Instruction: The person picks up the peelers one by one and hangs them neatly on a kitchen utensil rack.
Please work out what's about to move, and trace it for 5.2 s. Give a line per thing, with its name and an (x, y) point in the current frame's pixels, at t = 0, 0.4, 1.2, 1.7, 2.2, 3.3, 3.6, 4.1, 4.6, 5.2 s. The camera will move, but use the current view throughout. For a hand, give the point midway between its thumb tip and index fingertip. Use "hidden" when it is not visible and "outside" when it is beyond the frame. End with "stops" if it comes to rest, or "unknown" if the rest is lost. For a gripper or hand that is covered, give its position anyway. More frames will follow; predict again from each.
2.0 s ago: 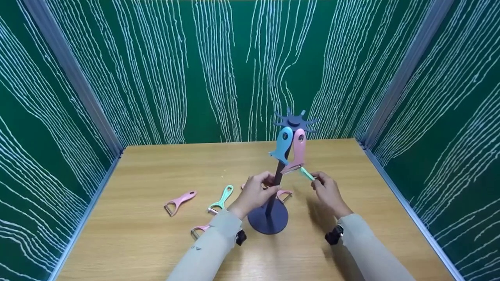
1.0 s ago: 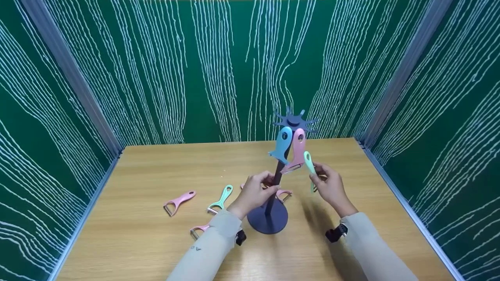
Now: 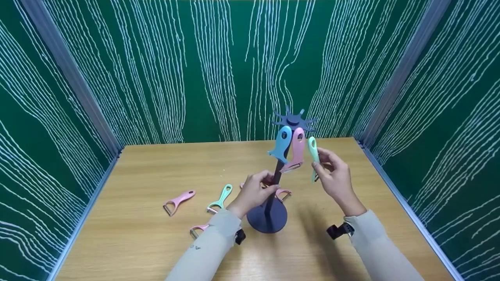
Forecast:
mint green peeler: (315, 155) (318, 153) (324, 149) (318, 147) (310, 148) (302, 152) stops
right hand: (324, 154) (327, 151) (333, 148) (327, 146) (319, 147) (322, 153) (329, 155) (328, 163) (324, 170) (312, 179)

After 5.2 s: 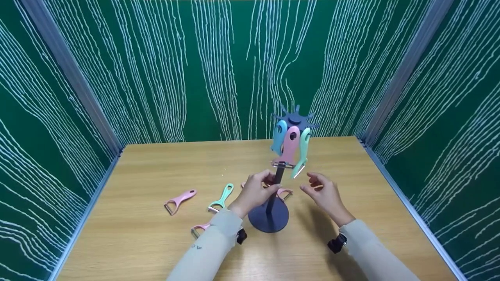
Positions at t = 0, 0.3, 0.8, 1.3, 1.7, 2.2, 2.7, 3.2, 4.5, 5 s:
pink peeler: (281, 190) (281, 190) (281, 190) (281, 190) (281, 191) (284, 193) (289, 194) (285, 192) (295, 188) (298, 186)
right hand: (314, 178) (308, 181) (300, 187) (295, 189) (291, 190) (297, 194) (305, 200) (298, 193) (304, 188) (306, 185)

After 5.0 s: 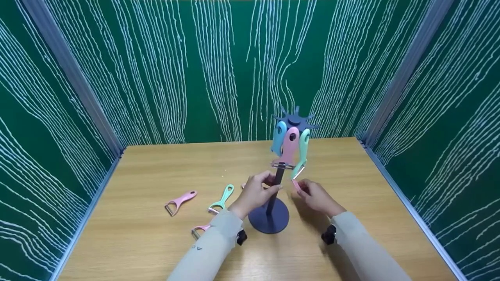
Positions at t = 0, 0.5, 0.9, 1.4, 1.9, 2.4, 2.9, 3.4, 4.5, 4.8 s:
pink peeler: (298, 187) (302, 185) (306, 181) (312, 178) (314, 173) (316, 168) (320, 160) (324, 154) (332, 138) (329, 137)
right hand: (307, 187) (310, 186) (314, 180) (317, 176) (317, 169) (320, 163) (325, 154) (329, 148) (339, 132) (337, 132)

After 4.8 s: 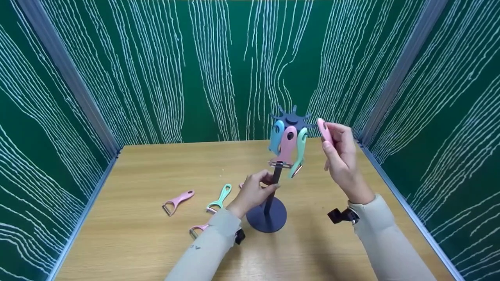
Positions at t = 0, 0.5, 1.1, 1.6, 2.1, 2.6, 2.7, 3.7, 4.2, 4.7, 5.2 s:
pink peeler: (327, 136) (316, 136) (309, 133) stops
pink peeler: (202, 227) (202, 227) (202, 227) (202, 227) (202, 227) (202, 227) (202, 227) (202, 227) (202, 227) (219, 222) (219, 221)
left hand: (288, 181) (288, 181) (288, 181) (289, 181) (282, 182) (266, 184) (261, 184) (229, 188) (223, 204) (222, 216) (223, 220)
right hand: (334, 131) (327, 135) (321, 133) (320, 132) (326, 141) (319, 162) (315, 165) (287, 179) (280, 178) stops

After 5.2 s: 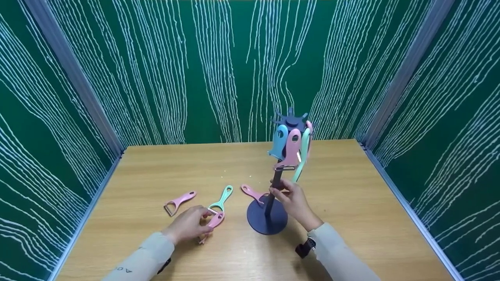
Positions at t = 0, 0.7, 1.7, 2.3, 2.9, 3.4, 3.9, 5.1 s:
pink peeler: (213, 223) (214, 222) (216, 220) (219, 223) (219, 223) (219, 217) (221, 204) (223, 182)
left hand: (224, 221) (223, 222) (221, 227) (221, 228) (223, 225) (225, 219) (228, 209) (231, 184)

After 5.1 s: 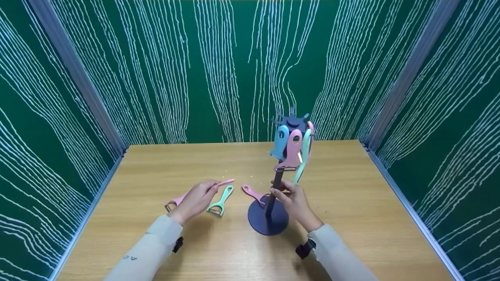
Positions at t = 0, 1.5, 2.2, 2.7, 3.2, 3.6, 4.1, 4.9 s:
pink peeler: (220, 184) (227, 157) (232, 142) (238, 134) (243, 129) (251, 126) (260, 126) (267, 133)
left hand: (232, 184) (239, 157) (244, 143) (249, 135) (255, 129) (262, 127) (270, 127) (278, 134)

